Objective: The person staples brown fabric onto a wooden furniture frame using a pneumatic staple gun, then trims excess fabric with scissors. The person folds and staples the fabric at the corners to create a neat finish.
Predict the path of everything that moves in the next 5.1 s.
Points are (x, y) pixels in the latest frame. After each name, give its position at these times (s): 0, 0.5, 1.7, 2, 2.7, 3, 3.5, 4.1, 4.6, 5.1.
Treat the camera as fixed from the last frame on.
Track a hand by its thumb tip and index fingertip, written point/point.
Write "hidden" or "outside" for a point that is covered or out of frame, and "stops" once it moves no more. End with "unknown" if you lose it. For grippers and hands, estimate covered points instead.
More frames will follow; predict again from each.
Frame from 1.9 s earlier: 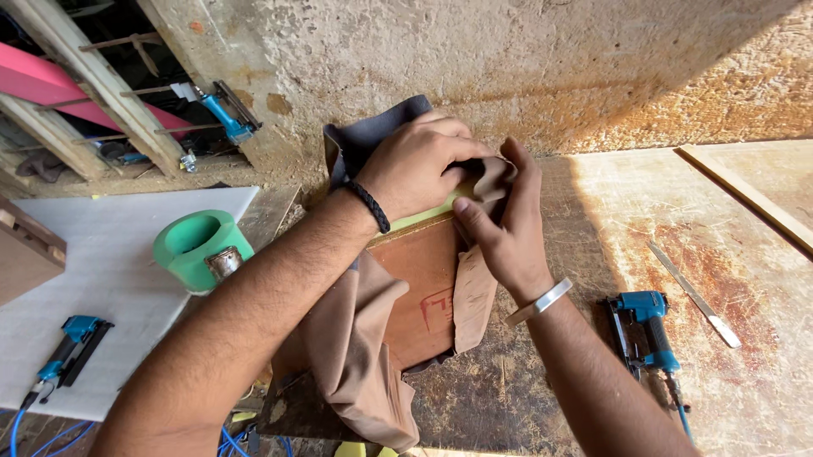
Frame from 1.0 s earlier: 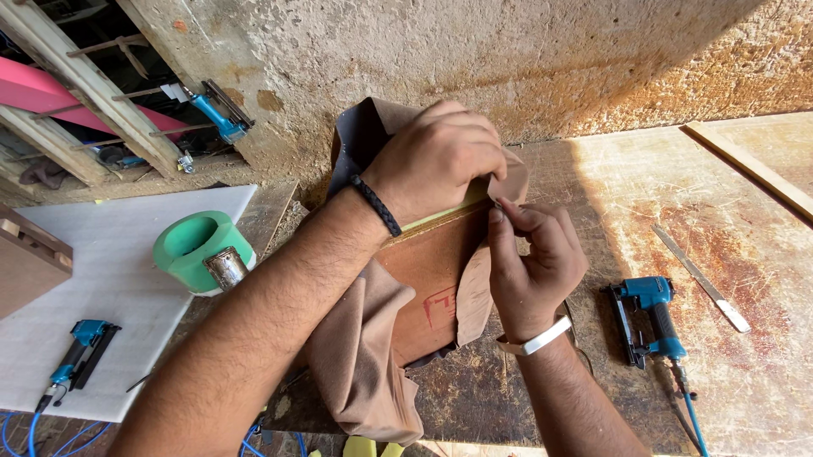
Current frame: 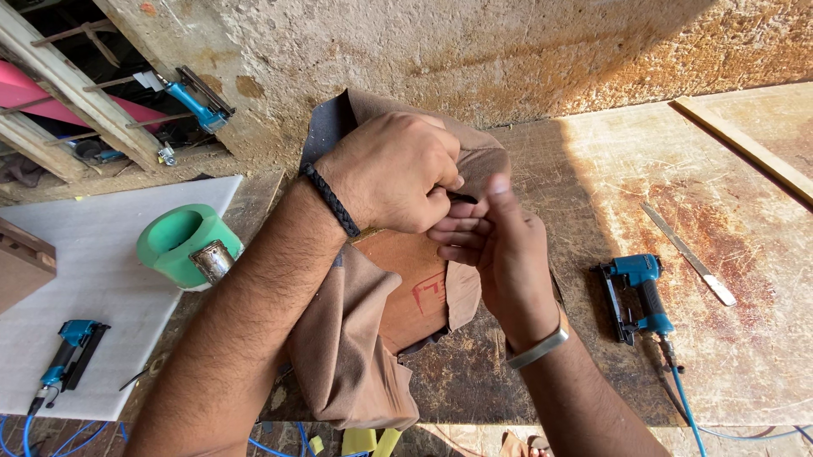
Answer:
blue pneumatic staple gun: (635, 294) (635, 294) (552, 245) (502, 224) (475, 239) (500, 247) (489, 298) (517, 303) stops
brown fabric-covered wooden frame: (394, 267) (393, 262) (376, 250) (369, 254) (373, 253) (371, 253) (369, 247) (358, 261) (358, 251) (354, 257)
left hand: (440, 186)/(443, 191) (464, 182)/(431, 167) (405, 185)/(388, 151) (413, 185)/(399, 153) (406, 184)/(404, 144) (400, 181)/(397, 141) (404, 186)/(399, 148) (326, 133)/(314, 133) (328, 77)/(323, 66) (343, 134)/(358, 74)
right hand: (491, 191)/(459, 213) (444, 211)/(425, 213) (541, 272)/(546, 239) (490, 246)/(500, 198) (477, 258)/(486, 215) (494, 249)/(498, 218) (501, 320)/(496, 294) (450, 184)/(454, 143) (389, 217)/(398, 152) (389, 218)/(399, 157)

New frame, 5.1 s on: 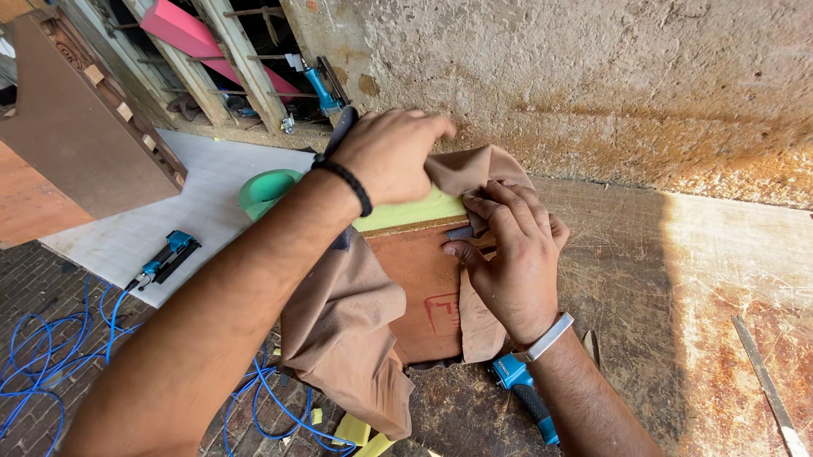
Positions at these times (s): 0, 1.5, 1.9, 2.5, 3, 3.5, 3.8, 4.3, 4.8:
blue pneumatic staple gun: (525, 394) (525, 394) (525, 394) (525, 394) (537, 382) (567, 292) (542, 279) (538, 322) (503, 395)
brown fabric-covered wooden frame: (400, 277) (409, 284) (409, 280) (416, 280) (421, 277) (421, 284) (420, 289) (422, 291) (421, 273)
left hand: (428, 164)/(460, 114) (500, 171)/(489, 177) (495, 220)/(498, 168) (480, 228)/(498, 159) (484, 224)/(502, 151) (489, 231)/(511, 152) (489, 237)/(515, 151) (466, 257)/(509, 152) (445, 246)/(463, 156)
right hand: (444, 252)/(471, 201) (485, 248)/(463, 259) (489, 254)/(466, 264) (475, 260)/(461, 268) (526, 390)/(541, 364) (532, 322)/(539, 298) (521, 307)/(526, 277) (514, 347)/(517, 328) (495, 421)/(494, 382)

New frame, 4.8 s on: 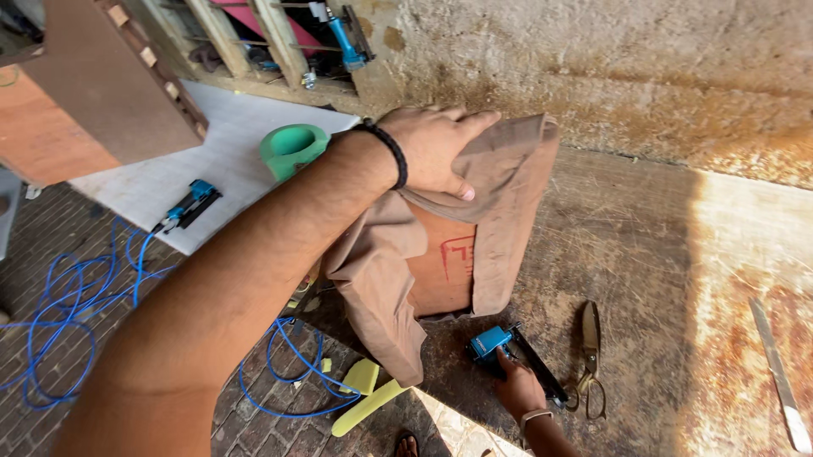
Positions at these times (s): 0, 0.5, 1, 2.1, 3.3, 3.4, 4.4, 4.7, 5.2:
large brass-handled scissors: (589, 362) (589, 351) (590, 354) (505, 299) (562, 343) (531, 341) (401, 299) (397, 286) (370, 274)
brown fabric-covered wooden frame: (438, 228) (433, 227) (430, 224) (433, 212) (408, 221) (412, 217) (423, 214) (427, 215) (431, 215)
left hand: (464, 202)/(491, 109) (368, 189)/(321, 81) (375, 209)/(343, 151) (360, 237)/(330, 188) (337, 223)/(330, 201) (349, 223)/(341, 202) (345, 222)/(348, 201) (362, 212)/(370, 186) (371, 210)/(387, 174)
right hand: (497, 383)/(499, 347) (564, 391)/(590, 371) (578, 382)/(598, 383) (390, 206)/(378, 201) (559, 384)/(577, 382) (533, 386)/(552, 378) (398, 339)/(424, 311) (394, 320)/(425, 311) (372, 321)/(404, 307)

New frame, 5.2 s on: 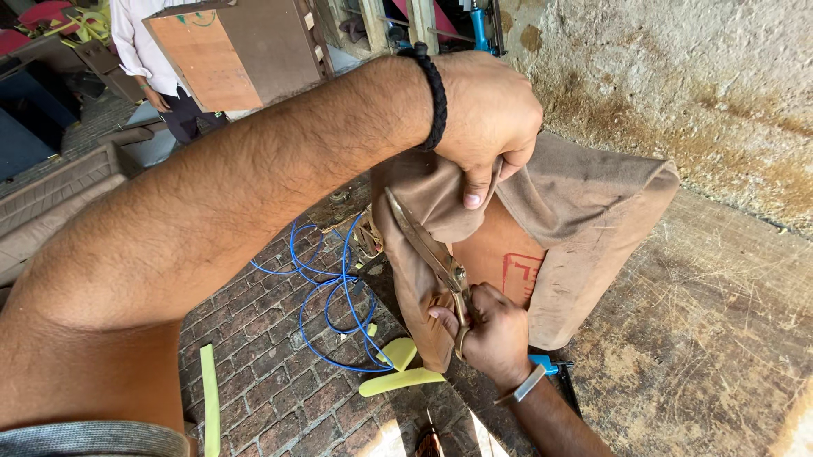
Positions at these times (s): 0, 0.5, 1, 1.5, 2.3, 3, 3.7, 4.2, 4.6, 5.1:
large brass-handled scissors: (441, 267) (432, 257) (435, 233) (467, 250) (521, 276) (599, 308) (599, 283) (568, 277) (557, 278) (585, 297)
brown fabric-covered wooden frame: (518, 228) (524, 242) (511, 248) (515, 258) (524, 234) (519, 218) (534, 223) (532, 226) (531, 224) (486, 225)
left hand: (460, 208)/(487, 177) (493, 182)/(521, 152) (556, 175)/(605, 124) outside (445, 181)/(422, 141) (484, 235)/(484, 219) (508, 253)/(500, 243) (503, 267)/(499, 254) (506, 274)/(497, 267) (301, 127)/(286, 95)
right hand: (429, 311)/(463, 309) (413, 307)/(457, 314) (414, 281)/(463, 312) (431, 300)/(456, 313) (513, 327)/(524, 344) (619, 385)/(631, 373) (628, 347)/(659, 355) (590, 335)/(614, 348) (575, 333)/(598, 357) (587, 347)/(604, 370)

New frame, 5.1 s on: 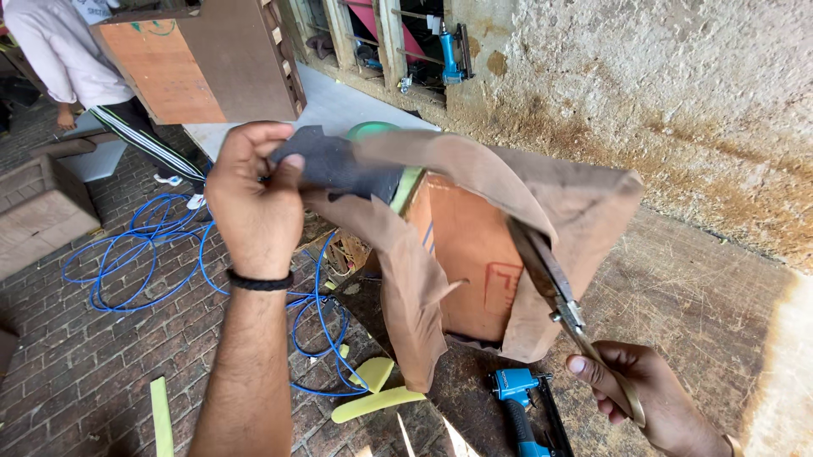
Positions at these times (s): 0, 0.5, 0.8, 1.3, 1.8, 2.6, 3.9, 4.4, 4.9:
large brass-handled scissors: (567, 311) (532, 308) (508, 314) (504, 339) (513, 354) (484, 348) (567, 411) (588, 382) (595, 376)
brown fabric-covered wooden frame: (483, 248) (498, 242) (502, 252) (503, 253) (506, 254) (503, 247) (503, 243) (515, 248) (512, 239)
left hand: (300, 152)/(286, 121) (428, 186)/(453, 120) (430, 167)/(435, 155) (435, 207)/(432, 211) (453, 244)/(446, 240) (442, 101)/(445, 73) (462, 324)/(392, 217) (456, 336)/(402, 229) (432, 310)/(400, 226)
right hand: (570, 358)/(585, 379) (532, 355)/(541, 376) (503, 364)/(516, 390) (491, 391)/(509, 418) (500, 407)/(507, 416) (483, 403)/(501, 425) (570, 437)/(588, 448) (576, 399)/(585, 377) (453, 210)/(424, 212)

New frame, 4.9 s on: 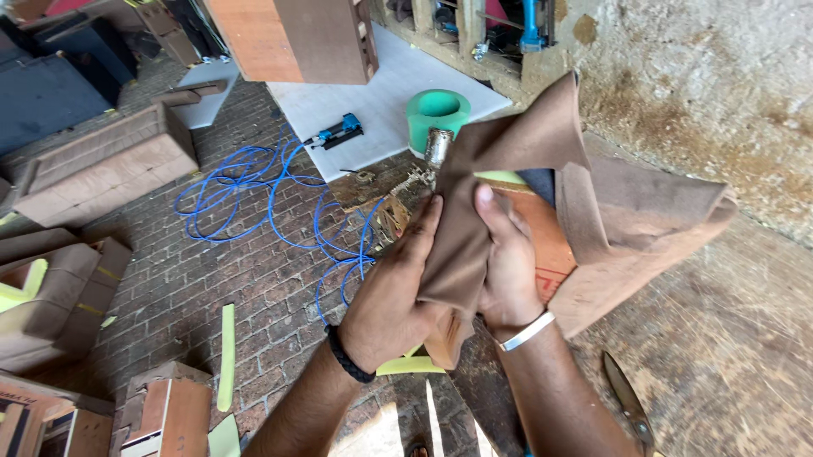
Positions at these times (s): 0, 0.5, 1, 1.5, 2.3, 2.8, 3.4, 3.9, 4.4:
blue pneumatic staple gun: (548, 390) (548, 390) (548, 390) (545, 398) (532, 228) (511, 209) (515, 304) (515, 412) (515, 412)
brown fabric-covered wooden frame: (553, 228) (538, 229) (522, 235) (516, 231) (517, 249) (520, 243) (530, 234) (535, 234) (526, 237)
left hand: (448, 290)/(424, 198) (447, 172)/(450, 133) (439, 191)/(433, 150) (439, 183)/(423, 132) (444, 195)/(426, 136) (436, 210)/(421, 146) (457, 226)/(435, 139) (424, 277)/(410, 202) (431, 262)/(423, 196)
right hand: (485, 188)/(458, 187) (490, 212)/(462, 196) (460, 220)/(449, 215) (502, 432)/(530, 414) (517, 255)/(531, 219) (505, 241)/(514, 217) (504, 321)/(513, 315) (491, 383)/(505, 343) (474, 181)/(480, 179)

